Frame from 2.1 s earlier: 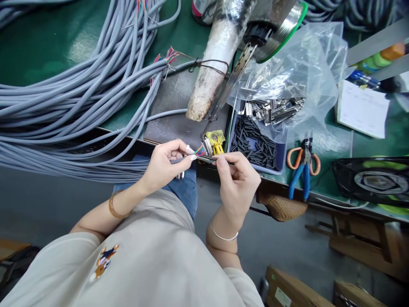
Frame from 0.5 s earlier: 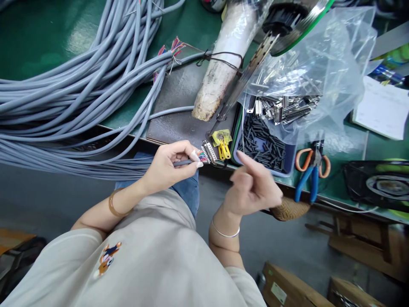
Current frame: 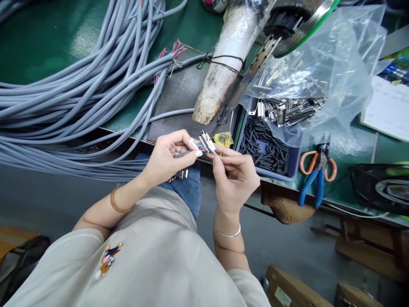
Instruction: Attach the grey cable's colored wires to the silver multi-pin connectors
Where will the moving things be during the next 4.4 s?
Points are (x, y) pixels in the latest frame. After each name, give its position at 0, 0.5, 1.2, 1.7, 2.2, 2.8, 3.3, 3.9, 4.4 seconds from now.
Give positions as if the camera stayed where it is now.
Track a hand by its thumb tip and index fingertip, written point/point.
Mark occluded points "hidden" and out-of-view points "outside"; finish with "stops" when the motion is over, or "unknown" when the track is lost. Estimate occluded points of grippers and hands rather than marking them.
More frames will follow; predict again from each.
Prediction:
grey cable with colored wires: (183, 153) (186, 145) (186, 144) (185, 145) (185, 146) (189, 162) (180, 158) (185, 144) (188, 147)
silver multi-pin connector: (207, 142) (209, 133) (210, 133) (210, 132) (207, 134) (212, 152) (201, 147) (209, 132) (209, 136)
left hand: (207, 158)/(192, 152) (207, 144)/(195, 142) (215, 146)/(194, 141) (213, 147)/(196, 141) (206, 148)/(194, 143) (203, 165)/(199, 163) (201, 161)/(186, 155) (214, 141)/(194, 137) (211, 148)/(194, 143)
right hand: (213, 158)/(217, 161) (217, 148)/(220, 152) (214, 147)/(214, 149) (213, 145)/(211, 146) (211, 147)/(211, 152) (224, 151)/(227, 149) (250, 177)/(261, 166) (213, 148)/(213, 148) (214, 154)/(216, 156)

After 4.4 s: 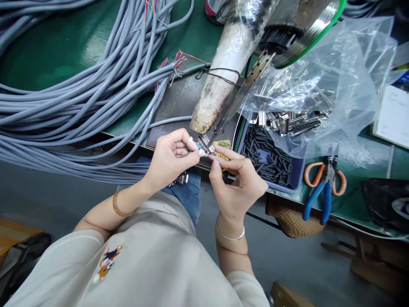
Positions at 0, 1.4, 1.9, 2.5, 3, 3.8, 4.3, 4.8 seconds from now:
grey cable with colored wires: hidden hidden (140, 101) (171, 169) (183, 170) (185, 168) stops
thin silver solder wire: hidden hidden (254, 163) (267, 170) (253, 149) (239, 136) stops
left hand: (208, 157)/(191, 151) (191, 197)/(189, 200) (145, 101)/(144, 99) (187, 172)/(181, 169) (203, 174)/(195, 167) (200, 169)/(197, 168) (198, 169)/(198, 167) (199, 171)/(201, 170)

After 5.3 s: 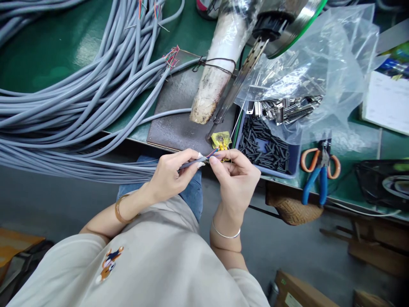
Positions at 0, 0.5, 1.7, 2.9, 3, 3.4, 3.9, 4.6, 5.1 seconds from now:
grey cable with colored wires: (189, 163) (189, 163) (190, 165) (190, 162) (190, 163) (181, 162) (183, 169) (174, 160) (180, 156)
silver multi-pin connector: hidden hidden hidden hidden hidden hidden hidden (274, 109) (270, 160)
thin silver solder wire: (236, 125) (236, 125) (236, 125) (234, 125) (234, 124) (243, 132) (257, 144) (270, 130) (280, 119)
left hand: (203, 164)/(202, 164) (202, 163)/(201, 164) (203, 166)/(204, 168) (211, 163)/(209, 162) (209, 164)/(208, 162) (205, 159)/(194, 158) (205, 169)/(200, 171) (193, 156)/(182, 154) (204, 156)/(192, 151)
right hand: (210, 156)/(210, 157) (210, 157)/(211, 160) (209, 159)/(209, 158) (212, 159)/(211, 160) (210, 159)/(209, 161) (223, 162)/(218, 153) (260, 171)/(268, 153) (275, 111)/(276, 113) (283, 154)/(294, 168)

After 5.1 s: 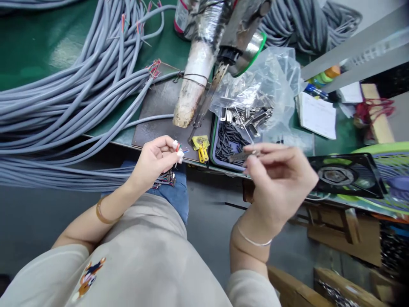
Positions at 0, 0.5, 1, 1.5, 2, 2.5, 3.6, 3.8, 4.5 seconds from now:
grey cable with colored wires: (165, 157) (168, 157) (168, 151) stops
silver multi-pin connector: (239, 157) (199, 148) (192, 144) (194, 144) (194, 142) (193, 146) (190, 143) stops
left hand: (187, 156)/(176, 152) (191, 156)/(179, 153) (194, 149)/(178, 148) (194, 149)/(180, 148) (196, 147)/(180, 147) (190, 149)/(179, 149) (187, 147)/(178, 147) (187, 148)/(179, 148) (184, 148)/(178, 151)
right hand: (248, 152)/(256, 163) (202, 159)/(202, 157) (196, 157)/(198, 159) (197, 155)/(198, 157) (196, 153)/(196, 155) (196, 157)/(197, 159) (192, 154)/(194, 157) stops

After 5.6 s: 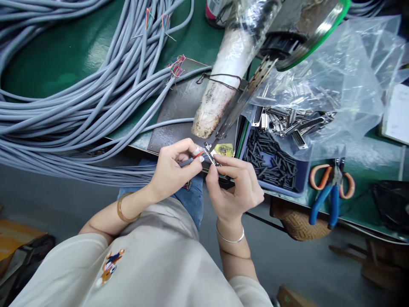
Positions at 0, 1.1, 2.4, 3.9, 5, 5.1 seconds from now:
grey cable with colored wires: (186, 162) (176, 168) (170, 170) (185, 160) stops
silver multi-pin connector: (210, 154) (202, 168) (199, 166) (211, 149) (210, 154) (209, 154)
left hand: (203, 160)/(196, 162) (193, 173)/(191, 166) (191, 173)/(183, 167) (205, 154)/(197, 157) (207, 158)/(197, 161) (206, 161)/(198, 161)
right hand: (209, 165)/(211, 170) (227, 200)/(232, 187) (192, 189)/(190, 195) (211, 162)/(213, 167) (209, 165)/(212, 172) (210, 166)/(213, 172)

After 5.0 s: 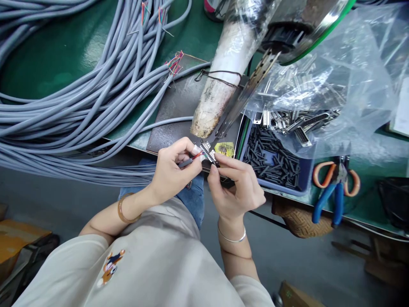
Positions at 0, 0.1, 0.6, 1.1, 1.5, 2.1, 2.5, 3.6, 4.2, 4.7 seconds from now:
grey cable with colored wires: (185, 162) (186, 163) (182, 176) (179, 174) (179, 180) (178, 172) (181, 171) (183, 159) stops
silver multi-pin connector: (210, 153) (209, 154) (203, 167) (202, 169) (205, 180) (200, 170) (207, 162) (209, 148) stops
left hand: (207, 158)/(196, 161) (206, 161)/(198, 161) (196, 181)/(202, 172) (196, 178)/(198, 170) (196, 185)/(196, 177) (206, 183)/(192, 169) (209, 174)/(193, 165) (207, 156)/(200, 156) (204, 156)/(200, 158) (204, 155)/(201, 157)
right hand: (209, 165)/(212, 172) (210, 166)/(213, 172) (211, 176)/(206, 166) (209, 176)/(202, 167) (211, 175)/(205, 168) (233, 178)/(230, 178) (217, 174)/(219, 177) (208, 161)/(211, 164) (209, 160)/(212, 165) (206, 160)/(208, 163)

